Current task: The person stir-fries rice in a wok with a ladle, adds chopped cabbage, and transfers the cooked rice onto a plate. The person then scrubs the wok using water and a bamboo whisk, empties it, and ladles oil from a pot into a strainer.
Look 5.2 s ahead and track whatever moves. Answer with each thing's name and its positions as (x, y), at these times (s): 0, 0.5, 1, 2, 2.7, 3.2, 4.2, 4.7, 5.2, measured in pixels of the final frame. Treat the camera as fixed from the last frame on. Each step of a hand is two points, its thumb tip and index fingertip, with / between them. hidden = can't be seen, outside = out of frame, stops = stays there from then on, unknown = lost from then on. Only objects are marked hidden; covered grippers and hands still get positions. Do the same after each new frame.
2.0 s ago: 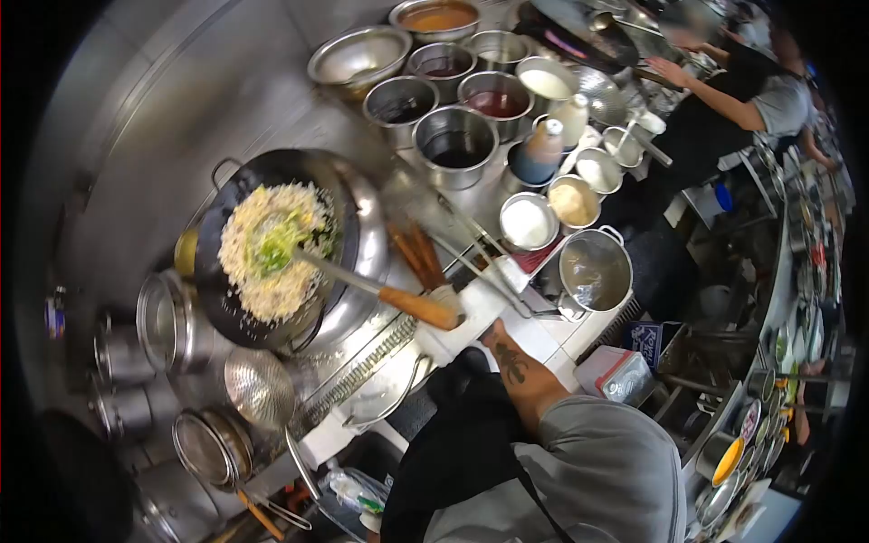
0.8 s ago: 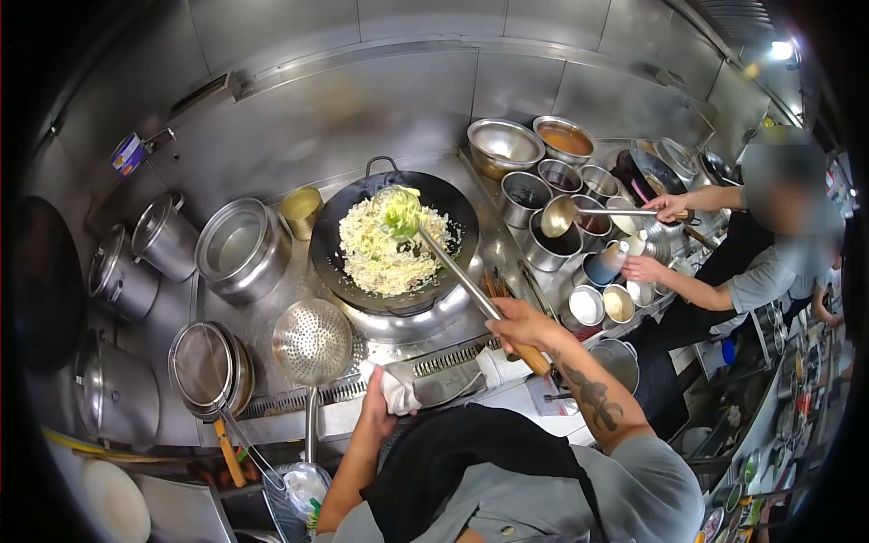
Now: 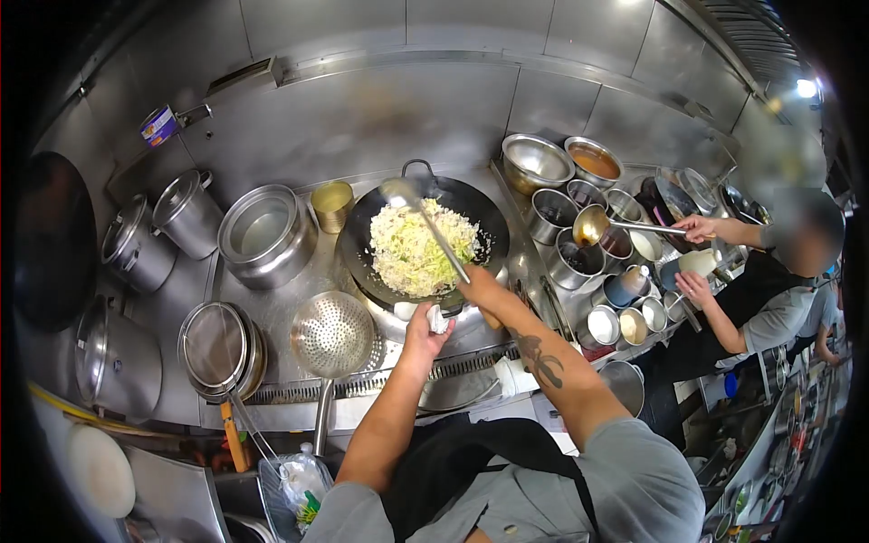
black wok: (424, 244) (430, 279) (435, 260) (424, 244) (438, 284) (433, 269) (431, 262) (426, 241) (436, 278)
steel ladle with wooden handle: (444, 248) (502, 309) (499, 301) (448, 265) (504, 293) (503, 297) (519, 243) (474, 275) (498, 285)
white cloth: (426, 316) (438, 353) (431, 335) (426, 316) (449, 389) (439, 346) (427, 342) (426, 315) (441, 382)
left hand: (428, 299)/(434, 300) (444, 328)/(448, 327) (434, 331)/(443, 334) (434, 300)/(437, 302) (452, 359)/(460, 362) (442, 329)/(450, 331) (434, 329)/(439, 331) (434, 302)/(435, 304) (444, 355)/(447, 356)
right hand: (463, 289)/(465, 277) (572, 340)/(562, 324) (581, 342)/(569, 317) (487, 296)/(484, 284) (563, 326)/(554, 308) (571, 329)/(564, 319) (578, 306)/(574, 277) (497, 307)/(500, 307) (563, 323)/(554, 305)

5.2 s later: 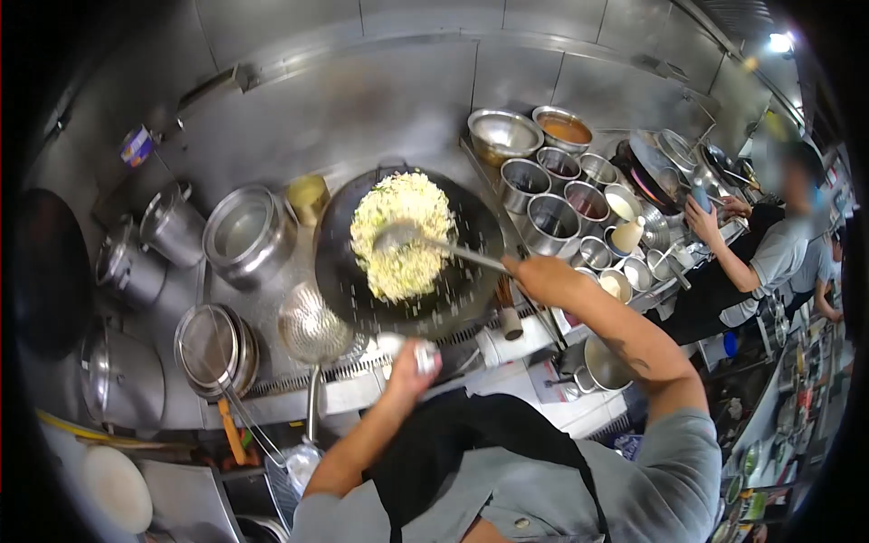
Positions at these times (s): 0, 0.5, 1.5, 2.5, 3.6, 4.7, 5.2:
black wok: (409, 255) (412, 253) (404, 249) (402, 238) (396, 226) (390, 223) (403, 240)
steel ladle with wooden handle: (468, 255) (479, 279) (481, 239) (467, 265) (461, 174) (408, 241) (466, 260)
white cloth: (417, 354) (410, 335) (410, 333) (403, 302) (391, 292) (397, 291) (406, 302)
left hand: (417, 327)/(420, 328) (411, 314)/(417, 317) (409, 313)/(414, 315) (407, 289)/(411, 292) (396, 281)/(399, 282) (404, 277)/(407, 279) (410, 294)/(413, 297)
right hand: (527, 283)/(518, 266) (536, 292)/(523, 278) (546, 267)/(538, 249) (528, 287)/(517, 270) (517, 248)/(505, 234) (452, 273)/(450, 257) (527, 281)/(514, 265)

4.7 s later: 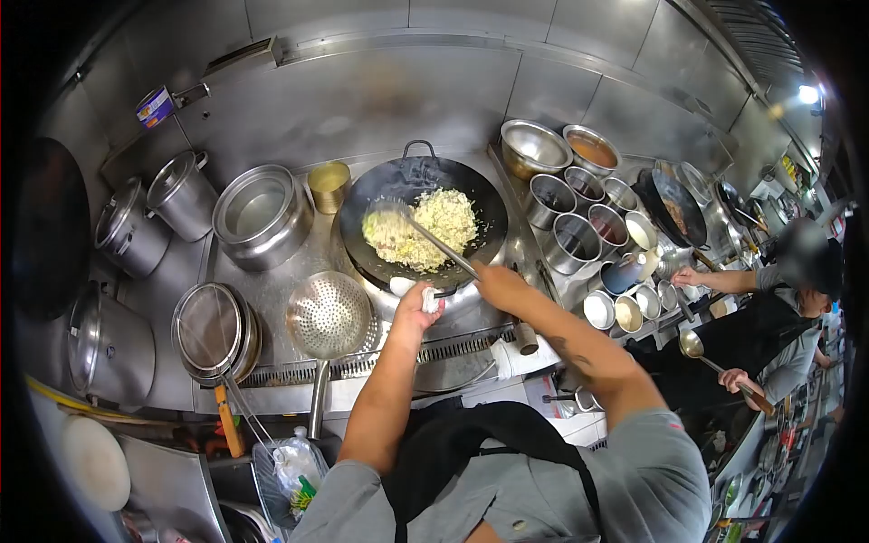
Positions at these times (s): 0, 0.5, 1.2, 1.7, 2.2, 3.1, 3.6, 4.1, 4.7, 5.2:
black wok: (422, 224) (439, 245) (450, 249) (437, 267) (425, 227) (441, 259) (442, 249) (439, 265) (425, 225) (436, 248)
steel ladle with wooden handle: (441, 246) (503, 274) (512, 267) (510, 244) (471, 263) (513, 300) (513, 267) (509, 262) (443, 235) (498, 280)
white cloth: (421, 295) (434, 309) (434, 322) (433, 368) (424, 295) (430, 336) (425, 318) (434, 369) (421, 296) (434, 322)
left hand: (430, 281)/(432, 284) (440, 301)/(443, 304) (440, 313)/(443, 315) (441, 342)/(444, 347) (431, 283)/(432, 284) (434, 310)/(438, 313) (432, 313)/(435, 316) (439, 344)/(442, 348) (431, 280)/(433, 283) (437, 302)/(440, 305)
right hand: (483, 284)/(481, 267) (560, 302)/(549, 285) (575, 304)/(567, 284) (565, 288)/(561, 264) (498, 285)/(492, 285) (589, 320)/(573, 294) (572, 303)/(562, 280) (567, 294)/(562, 283) (478, 268)/(477, 257) (563, 307)/(549, 286)

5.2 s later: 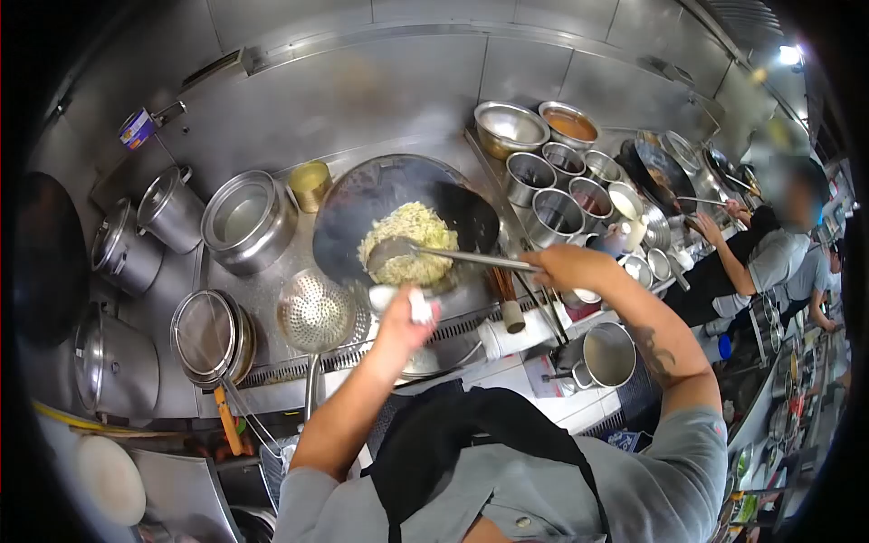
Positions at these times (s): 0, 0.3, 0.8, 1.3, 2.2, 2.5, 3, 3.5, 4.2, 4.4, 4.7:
black wok: (406, 231) (418, 250) (413, 236) (410, 237) (416, 252) (426, 250) (468, 298) (492, 351) (488, 411) (490, 410) (497, 402)
steel ladle with wooden handle: (468, 257) (480, 229) (471, 236) (484, 270) (486, 287) (490, 316) (496, 421) (397, 450) (386, 540) outside outside
white cloth: (410, 304) (423, 348) (412, 332) (399, 304) (404, 347) (404, 349) (372, 385) (365, 318) (411, 344) (414, 345) (413, 336)
left hand: (412, 284)/(415, 286) (422, 321)/(425, 325) (417, 320)/(420, 322) (406, 288)/(409, 290) (419, 342)/(419, 337) (414, 339)/(415, 339) (386, 383)/(392, 385) (378, 325)/(384, 334) (418, 356)/(419, 360) (422, 356)/(423, 361) (424, 349)/(423, 353)
right hand: (536, 278)/(521, 258) (538, 262)/(531, 244) (522, 271)/(518, 252) (552, 287)/(544, 270) (495, 315)/(494, 311) (497, 325)/(488, 323) (489, 439)/(483, 422) (374, 456)/(395, 444) (353, 532)/(360, 535) outside outside

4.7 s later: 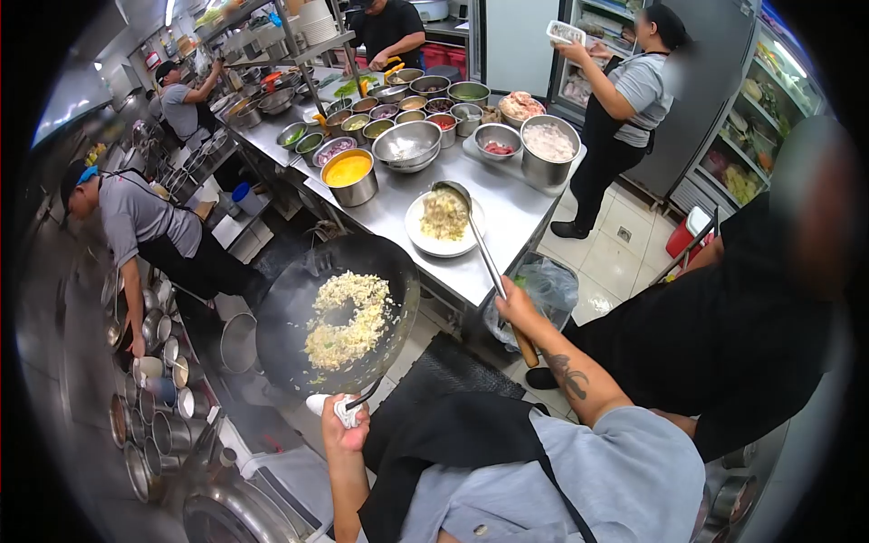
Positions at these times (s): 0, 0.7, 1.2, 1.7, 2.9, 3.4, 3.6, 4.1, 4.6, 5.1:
black wok: (337, 316) (337, 317) (326, 324) (319, 358) (363, 341) (351, 320) (348, 321) (343, 312) (323, 292) (324, 326)
steel ladle with wooden handle: (489, 265) (502, 202) (431, 289) (392, 299) (434, 351) (504, 251) (504, 243) (533, 202) (434, 322) (420, 291)
white cloth: (337, 409) (339, 403) (337, 406) (344, 454) (363, 416) (353, 414) (352, 414) (347, 405) (339, 383) (339, 424)
left hand: (339, 394)/(343, 393) (340, 389)/(344, 391) (339, 389)/(340, 388) (346, 439)/(349, 444) (368, 403)/(370, 406) (358, 402)/(362, 399) (356, 403)/(360, 399) (350, 392)/(356, 389) (341, 370)/(344, 371) (340, 414)/(346, 415)
right hand: (499, 297)/(498, 278) (512, 258)/(517, 243) (466, 350)/(462, 328) (452, 350)/(445, 324) (458, 361)/(454, 360) (516, 277)/(511, 266) (517, 272)/(519, 253) (543, 244)/(548, 226) (486, 360)/(484, 338) (480, 338)/(471, 312)

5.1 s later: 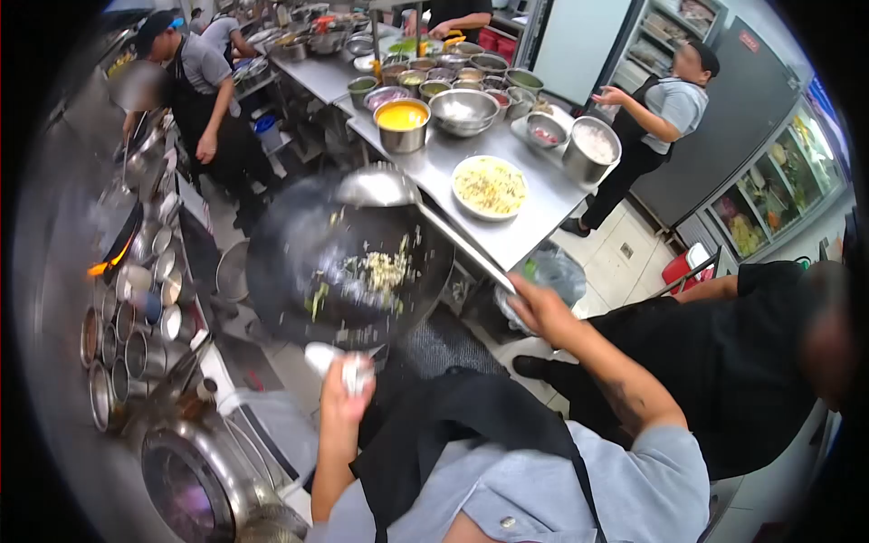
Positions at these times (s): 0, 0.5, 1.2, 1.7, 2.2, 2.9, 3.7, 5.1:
black wok: (350, 261) (377, 209) (423, 146) (416, 120) (412, 106) (410, 110) (413, 108) (293, 251)
steel ladle with wooden handle: (462, 244) (484, 265) (535, 163) (531, 150) (534, 153) (596, 72) (447, 122) (459, 208)
white cloth: (344, 367) (357, 314) (407, 237) (397, 203) (394, 181) (388, 184) (385, 180) (329, 358)
left hand: (347, 356)/(353, 358) (366, 304)/(370, 305) (418, 229)/(420, 231) (407, 194)/(409, 197) (404, 171)/(408, 173) (396, 175)/(400, 176) (396, 172)/(399, 173) (317, 345)/(325, 344)
right hand: (511, 302)/(507, 276) (539, 290)/(523, 266) (572, 185)/(560, 165) (564, 174)/(555, 155) (573, 187)/(562, 163) (623, 139)/(627, 116) (493, 159)/(488, 141) (489, 236)/(479, 233)

